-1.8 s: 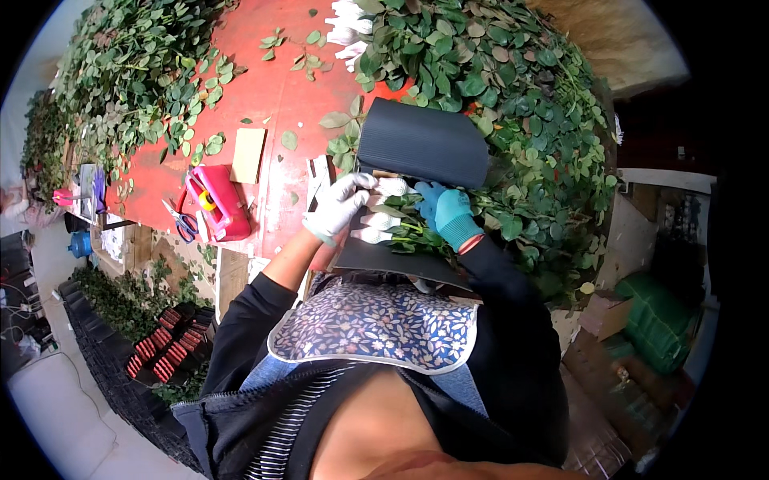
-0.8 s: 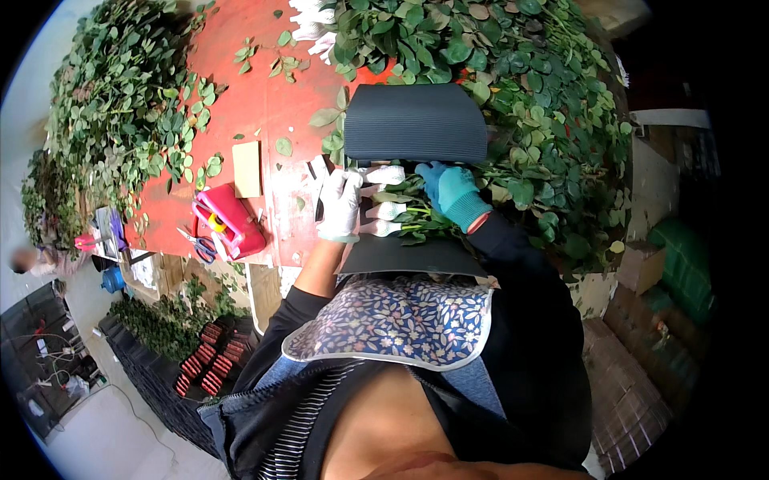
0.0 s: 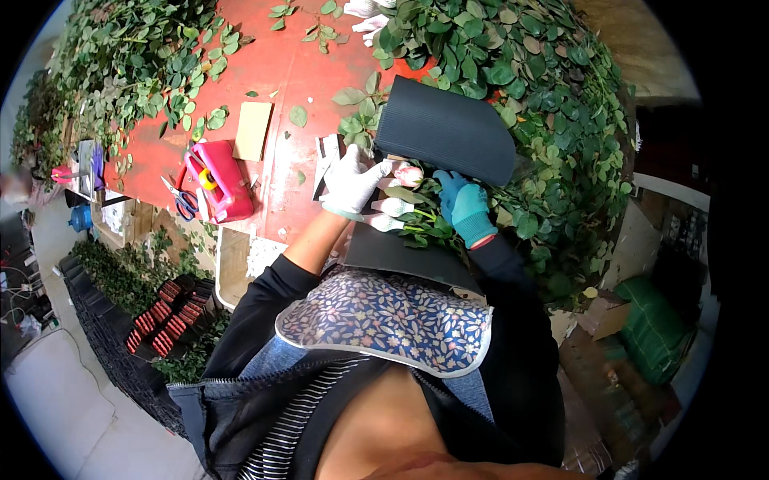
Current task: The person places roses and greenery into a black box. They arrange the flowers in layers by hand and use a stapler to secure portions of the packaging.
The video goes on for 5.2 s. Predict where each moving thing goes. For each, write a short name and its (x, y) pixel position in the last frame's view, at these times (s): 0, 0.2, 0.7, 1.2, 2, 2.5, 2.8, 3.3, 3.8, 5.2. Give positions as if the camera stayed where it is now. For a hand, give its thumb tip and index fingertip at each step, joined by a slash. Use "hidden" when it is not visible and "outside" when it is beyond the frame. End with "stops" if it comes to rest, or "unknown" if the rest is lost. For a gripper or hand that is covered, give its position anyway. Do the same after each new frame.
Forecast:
bunch of pink roses: (421, 206) (421, 206) (421, 206) (421, 206) (421, 206) (421, 206) (421, 206) (435, 195) (430, 195) (422, 191)
white mesh bud sleeve: (387, 182) (387, 168) (354, 153) hidden hidden hidden hidden hidden hidden hidden
white mesh bud sleeve: (393, 206) (393, 206) (393, 206) (393, 206) (389, 205) (322, 163) hidden hidden hidden hidden
white mesh bud sleeve: (383, 222) (383, 222) (383, 222) (383, 222) (383, 222) (383, 222) (388, 223) (384, 220) (293, 264) hidden
left hand: (389, 165)/(375, 155) (398, 170)/(396, 166) (329, 145)/(332, 151) (383, 183)/(376, 184) (377, 209)/(373, 198) (328, 203)/(332, 188) (374, 221)/(369, 213) (362, 212)/(366, 209) (286, 274)/(277, 273) (380, 231)/(394, 232)
right hand: (444, 195)/(439, 173) (442, 196)/(437, 173) (444, 193)/(436, 173) (432, 204)/(428, 191) (438, 218)/(433, 204) (438, 218)/(436, 207) (443, 219)/(436, 201) (419, 228)/(428, 227) (422, 228)/(428, 228) (415, 217)/(424, 214)

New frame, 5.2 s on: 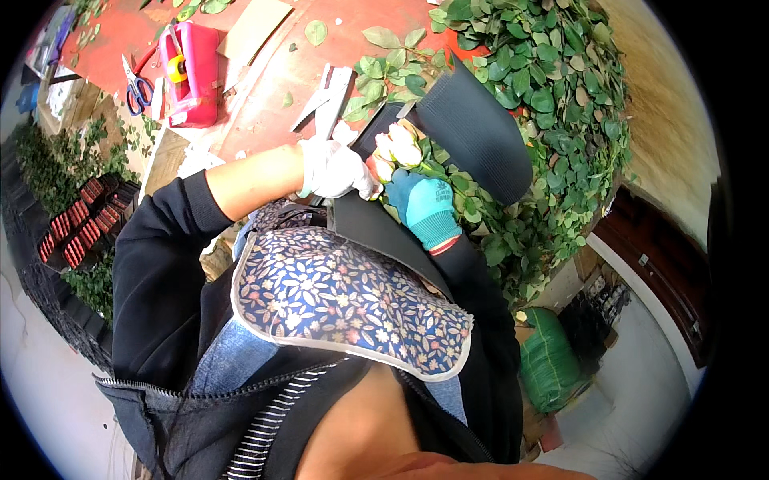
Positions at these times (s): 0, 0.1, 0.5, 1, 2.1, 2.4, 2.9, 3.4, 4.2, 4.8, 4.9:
bunch of pink roses: (413, 166) (414, 165) (412, 169) (410, 172) (394, 169) (394, 168) (395, 171) (411, 180) (405, 179) (416, 174) (418, 173)
left hand: (354, 189)/(367, 195) (352, 188)/(368, 195) (356, 182)/(375, 180) (351, 181)/(374, 181) (362, 185)/(372, 182) (363, 188)/(373, 185) (367, 189)/(380, 179) (368, 189)/(384, 179) (370, 187)/(383, 167) stops
right hand: (392, 187)/(402, 188) (393, 191)/(401, 190) (393, 188)/(402, 189) (424, 208)/(423, 201) (401, 177)/(405, 156) (402, 177)/(402, 162) (402, 181)/(399, 159) (432, 241)/(432, 230) (424, 176)/(428, 158) (440, 174)/(444, 165) (442, 172)/(446, 161)

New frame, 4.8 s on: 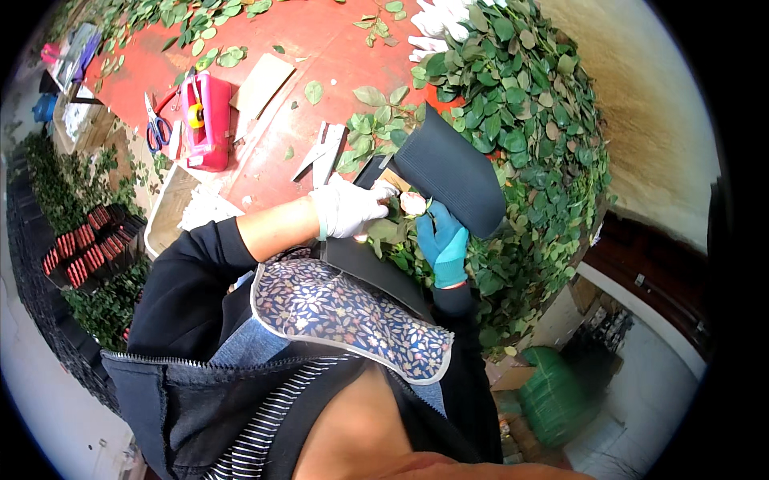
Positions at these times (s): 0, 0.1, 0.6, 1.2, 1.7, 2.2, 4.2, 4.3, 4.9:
black corrugated wrapping sheet: (447, 174) (447, 174) (447, 174) (447, 174) (447, 174) (442, 223) (438, 197) (438, 198) (437, 218)
bunch of pink roses: (402, 218) (404, 217) (395, 212) (390, 211) (387, 212) (382, 239) hidden hidden hidden
brown cardboard piece: (262, 84) (262, 84) (262, 84) (262, 84) (262, 84) (262, 84) (384, 205) (383, 206) (391, 207)
left hand: (362, 231)/(374, 213) (360, 233)/(375, 213) (363, 232)/(381, 215) (368, 224)/(383, 204) (360, 223)/(383, 193) (361, 221)/(365, 204) (367, 229)/(356, 206) (366, 229)/(355, 206) (375, 222)/(399, 182)
right hand: (423, 216)/(427, 208) (425, 215)/(428, 205) (415, 195)/(419, 174) (410, 198)/(414, 183) (412, 217)/(421, 198) (553, 256)/(532, 220) (384, 228)/(399, 186) (383, 227)/(398, 185) (376, 229)/(397, 197)

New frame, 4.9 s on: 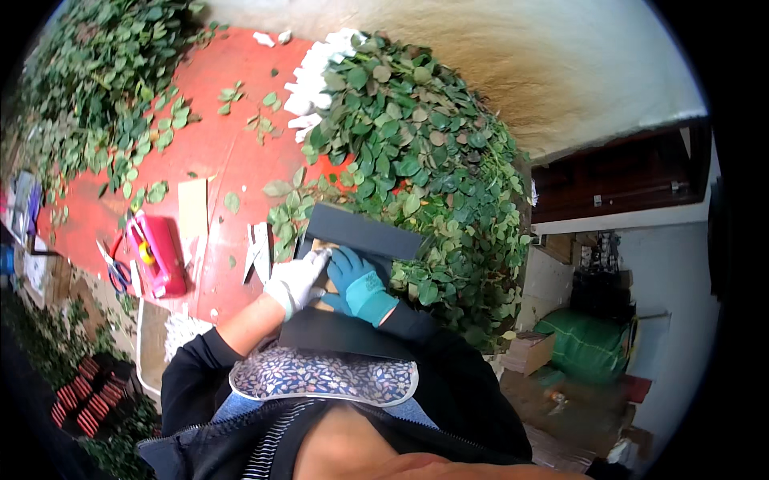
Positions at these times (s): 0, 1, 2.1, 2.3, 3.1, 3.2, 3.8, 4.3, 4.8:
bunch of roses with white sleeves: hidden (393, 32) (376, 53) (397, 32) (647, 195) (666, 219) (363, 298) (353, 295) (363, 296)
left hand: (320, 292)/(324, 251) (311, 301)/(314, 268) (312, 300)/(313, 268) (315, 301)/(316, 271) (312, 294)/(321, 265) (311, 292)/(321, 266) (303, 285)/(323, 264) (310, 308)/(302, 289) (312, 300)/(323, 289)
right hand: (324, 297)/(330, 263) (394, 44)/(403, 43) (371, 75)/(374, 52) (404, 51)/(416, 31) (607, 166)/(615, 148) (628, 199)/(637, 176) (381, 309)/(379, 300) (377, 302)/(381, 291) (388, 297)/(382, 274)

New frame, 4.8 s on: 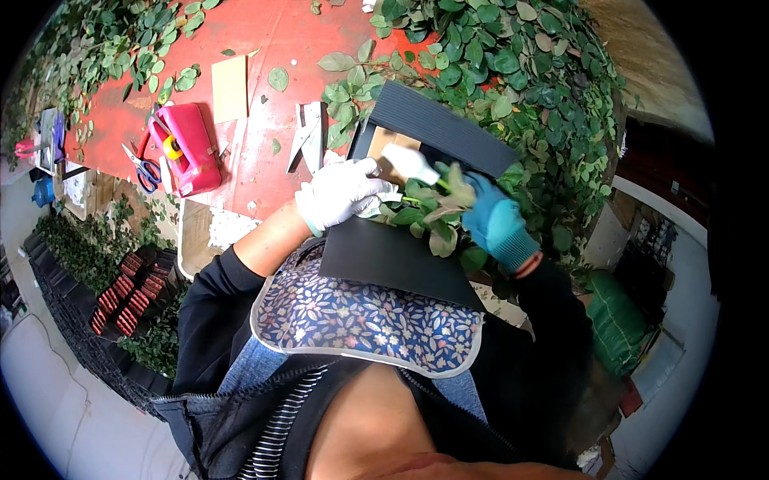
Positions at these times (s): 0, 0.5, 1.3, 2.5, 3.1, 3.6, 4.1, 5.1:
bunch of roses with white sleeves: (433, 204) (427, 207) (439, 220) stops
pair of roses with white sleeves: hidden hidden hidden hidden (603, 101) (443, 179) (453, 183) (431, 163)
white mesh bud sleeve: hidden hidden hidden hidden (580, 66) (405, 176) (418, 172) (398, 151)
white mesh bud sleeve: hidden hidden hidden hidden (565, 36) (380, 142) hidden hidden
left hand: (372, 200)/(386, 189) (376, 197)/(383, 189) (371, 199)/(394, 181) (376, 200)/(396, 175) (385, 188)/(407, 166) (388, 193)/(403, 181) (375, 190)/(392, 173) (374, 188)/(388, 171)
right hand: (462, 212)/(460, 183) (452, 193)/(438, 172) (509, 82)/(498, 56) unknown

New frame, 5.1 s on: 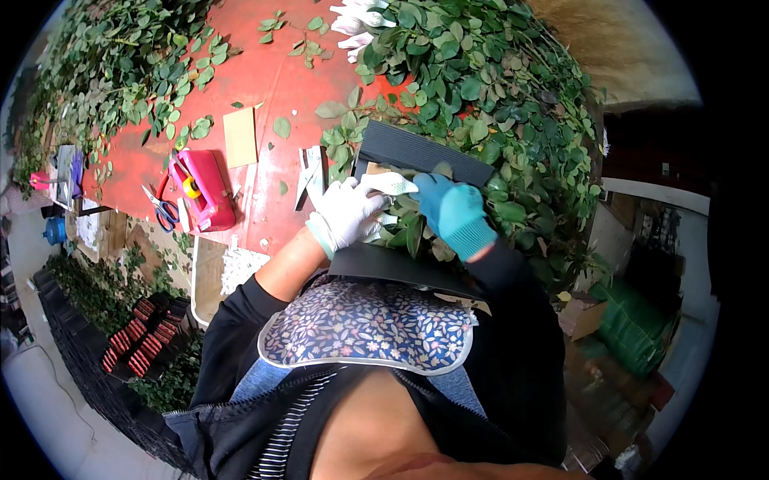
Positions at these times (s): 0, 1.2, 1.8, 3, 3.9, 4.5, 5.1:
white mesh bud sleeve: (392, 184) (383, 196) (359, 196) hidden hidden hidden hidden
white mesh bud sleeve: hidden (382, 178) (382, 178) (376, 179) (357, 195) (307, 185) hidden
left hand: (374, 219)/(385, 202) (351, 195)/(349, 190) (375, 193)/(363, 193) (359, 169)/(352, 172) (360, 196)/(357, 200) (292, 195)/(287, 202) (350, 217)/(342, 217)
right hand: (425, 199)/(426, 189) (421, 201)/(418, 191) (420, 201)/(415, 184) (415, 199)/(413, 189) (414, 207)/(414, 203) (411, 204)/(414, 198) (407, 226)/(416, 222)

